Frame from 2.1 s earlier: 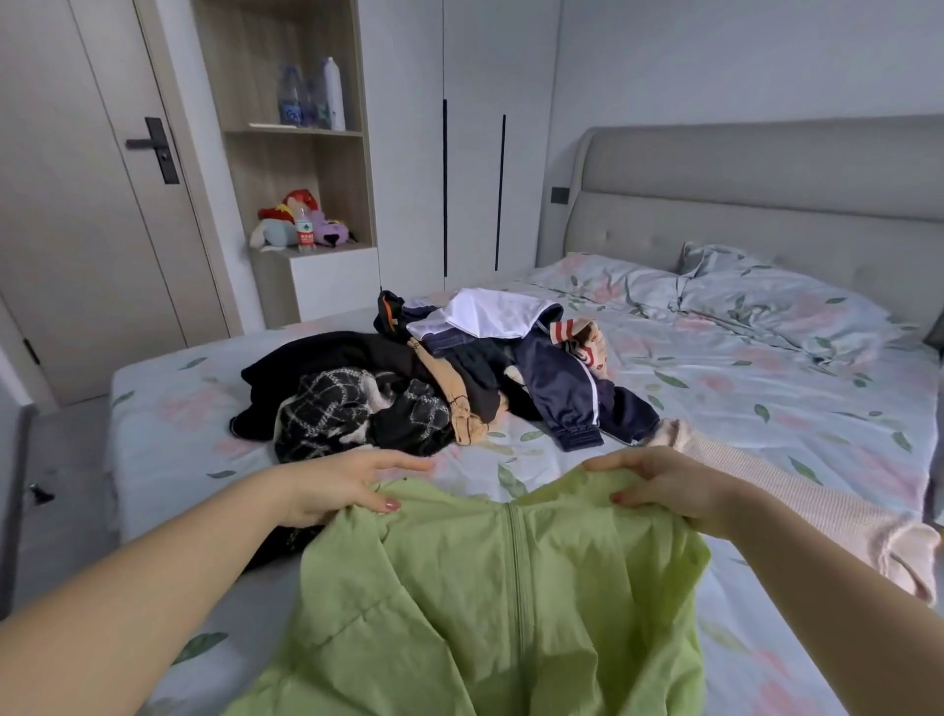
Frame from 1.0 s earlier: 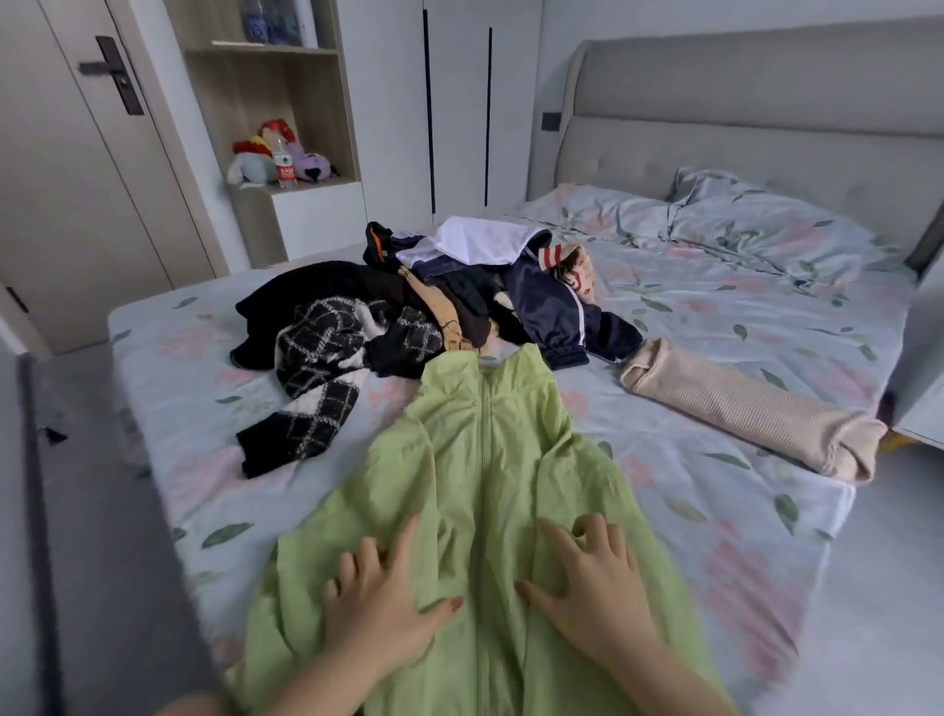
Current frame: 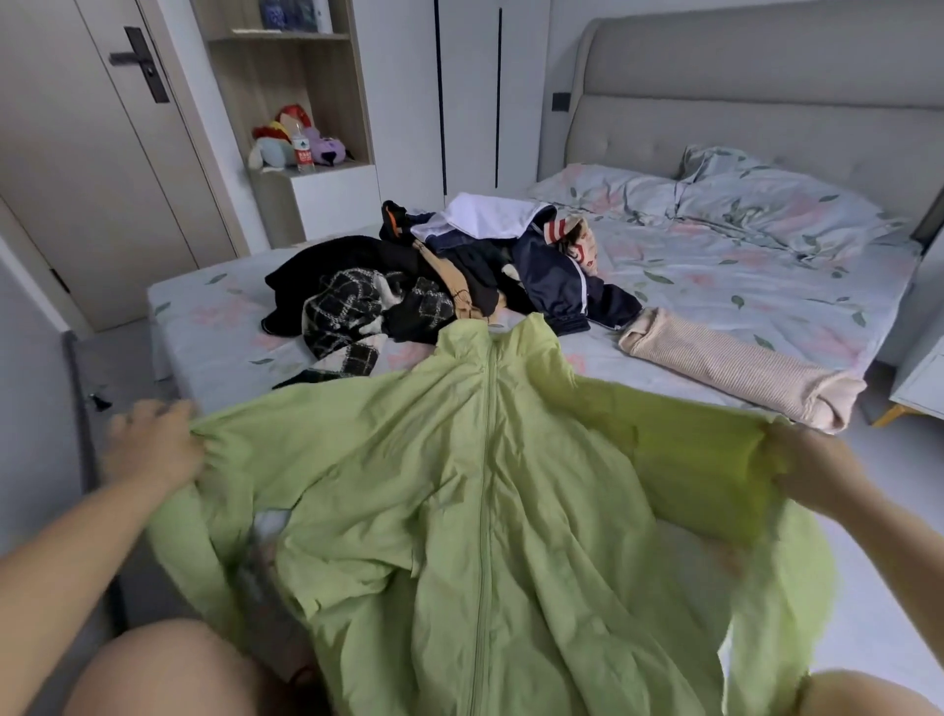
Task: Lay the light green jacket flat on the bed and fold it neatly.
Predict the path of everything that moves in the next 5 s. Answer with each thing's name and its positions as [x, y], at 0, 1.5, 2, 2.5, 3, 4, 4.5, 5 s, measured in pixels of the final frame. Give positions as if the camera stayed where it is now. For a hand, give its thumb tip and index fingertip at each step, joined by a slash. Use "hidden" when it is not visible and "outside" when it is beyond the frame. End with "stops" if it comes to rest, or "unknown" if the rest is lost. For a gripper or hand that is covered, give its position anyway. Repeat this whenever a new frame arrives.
light green jacket: [484, 531] [499, 589] [493, 598] [488, 594] [488, 559] [488, 465] [491, 451] [492, 448]
left hand: [200, 444]/[189, 422] [291, 595]/[293, 590] [262, 698]/[236, 702] [397, 574]/[397, 531] [397, 555]/[376, 502] [407, 415]/[395, 390] [399, 389]/[389, 377] [481, 334]/[458, 357]
right hand: [788, 488]/[775, 454] [707, 701]/[689, 675] outside [601, 619]/[600, 557] [615, 548]/[610, 510] [598, 422]/[600, 400] [604, 373]/[607, 370] [527, 342]/[537, 358]

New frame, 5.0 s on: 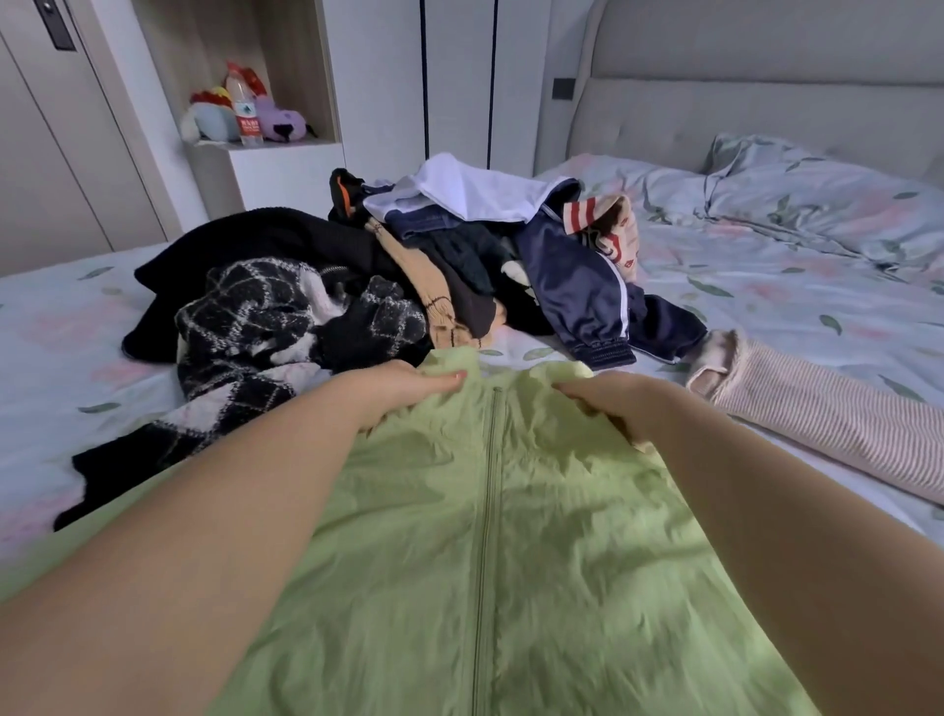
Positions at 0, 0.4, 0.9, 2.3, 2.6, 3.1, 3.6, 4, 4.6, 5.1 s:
light green jacket: [487, 583] [485, 580] outside outside outside outside outside outside outside outside
left hand: [470, 373]/[431, 406] [435, 410]/[454, 356] [290, 580]/[314, 563] outside outside outside outside outside/[298, 703] outside/[302, 650] [375, 549]/[373, 492]
right hand: [548, 387]/[566, 415] [582, 397]/[561, 385] [669, 571]/[641, 558] outside outside outside outside outside outside [634, 561]/[614, 534]

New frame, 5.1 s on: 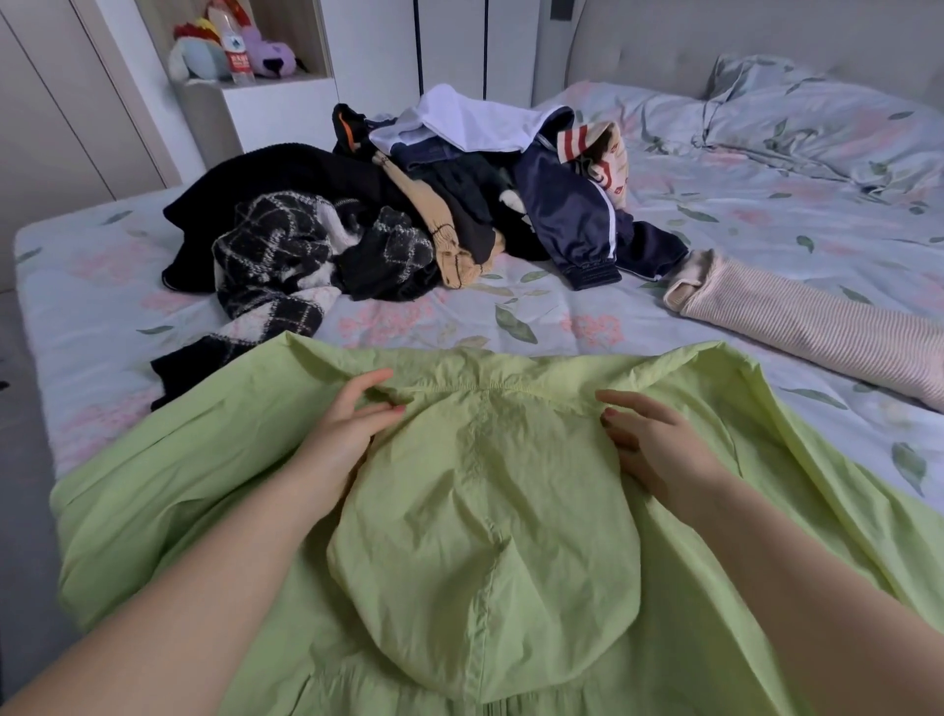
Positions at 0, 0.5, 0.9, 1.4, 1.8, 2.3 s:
light green jacket: [484, 583] [493, 534] [493, 513] [490, 525] [499, 540] [498, 549]
left hand: [407, 414]/[402, 374] [421, 380]/[393, 330] [422, 375]/[399, 312] [504, 403]/[491, 362] [493, 441]/[473, 369] [497, 514]/[470, 447]
right hand: [606, 419]/[592, 401] [613, 374]/[603, 339] [586, 371]/[586, 341] [503, 410]/[499, 370] [502, 418]/[486, 363] [512, 493]/[523, 430]

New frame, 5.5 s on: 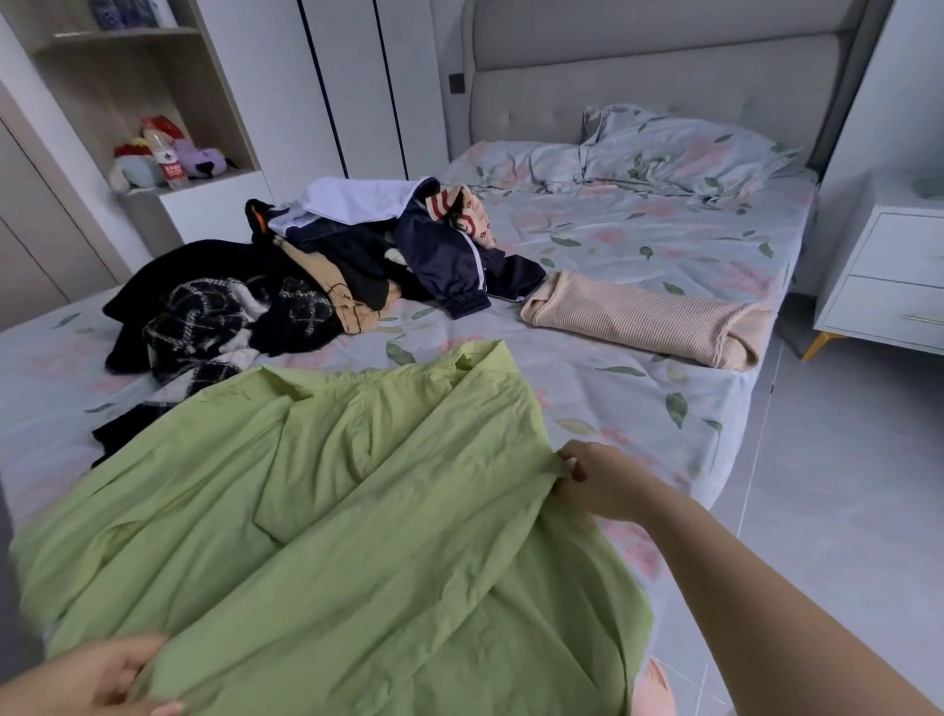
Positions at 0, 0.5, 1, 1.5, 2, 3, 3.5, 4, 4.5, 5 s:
light green jacket: [376, 554] [364, 574] [374, 574] [385, 580] [360, 565] [361, 576] [373, 568] [388, 566] [350, 559] [345, 555]
right hand: [558, 484]/[558, 467] [568, 458]/[569, 471] [616, 457]/[596, 455] [560, 440]/[586, 468] [516, 434]/[528, 391] [422, 508]/[424, 453] [338, 503]/[340, 456] [332, 511]/[332, 462] [338, 444]/[369, 449] [382, 408]/[397, 492]

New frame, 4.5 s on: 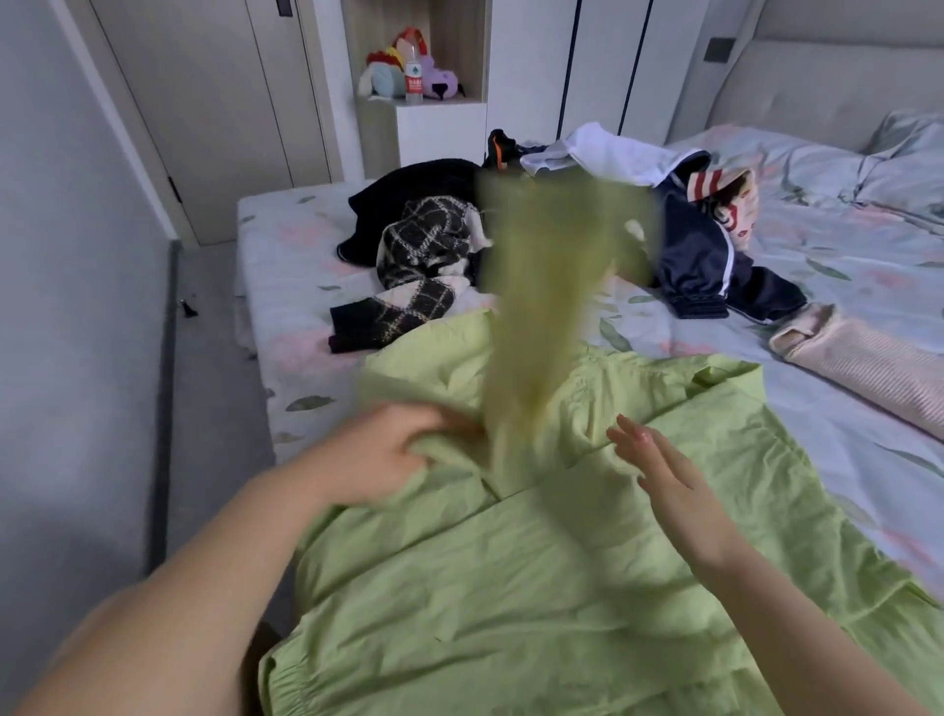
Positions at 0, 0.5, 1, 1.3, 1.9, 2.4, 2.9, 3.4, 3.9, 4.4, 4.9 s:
light green jacket: [561, 539] [543, 528] [563, 529] [561, 529] [554, 537] [550, 519] [515, 484] [506, 473] [523, 474] [543, 548] [551, 578]
left hand: [437, 460]/[486, 430] [366, 427]/[332, 452] [366, 436]/[378, 410] [347, 441]/[355, 403] [339, 433]/[343, 403] [354, 418]/[353, 386] [361, 414]/[375, 403] [360, 404]/[350, 389] [377, 396]/[342, 353] [523, 522]/[524, 437] [608, 533]/[597, 502]
right hand: [633, 430]/[609, 434] [682, 407]/[655, 502] [666, 660]/[640, 686] [597, 701]/[561, 692] [563, 526]/[542, 496] [486, 417]/[479, 391] [430, 330]/[428, 324] [443, 323]/[454, 302] [458, 380]/[465, 352] [648, 597]/[693, 611] outside/[715, 696]

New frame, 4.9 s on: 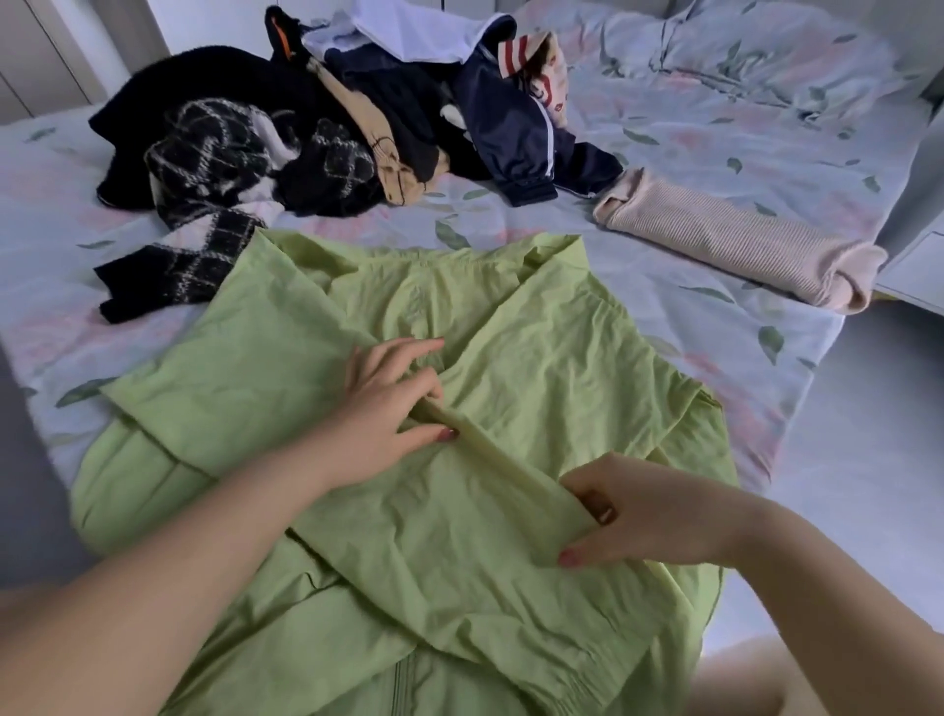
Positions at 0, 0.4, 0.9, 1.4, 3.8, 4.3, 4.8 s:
light green jacket: [420, 487] [417, 487] [424, 483] [419, 549] [435, 333] [413, 336] [413, 336]
left hand: [452, 429]/[437, 403] [443, 468]/[440, 363] [415, 494]/[420, 402] [188, 545]/[92, 499] [253, 248]/[224, 232] [337, 360]/[309, 318] [375, 359]/[369, 305]
right hand: [557, 556]/[553, 537] [585, 494]/[624, 496] [541, 464]/[577, 448] [666, 544]/[699, 531] [625, 239]/[640, 248] [536, 376]/[557, 324] [474, 329]/[493, 270]

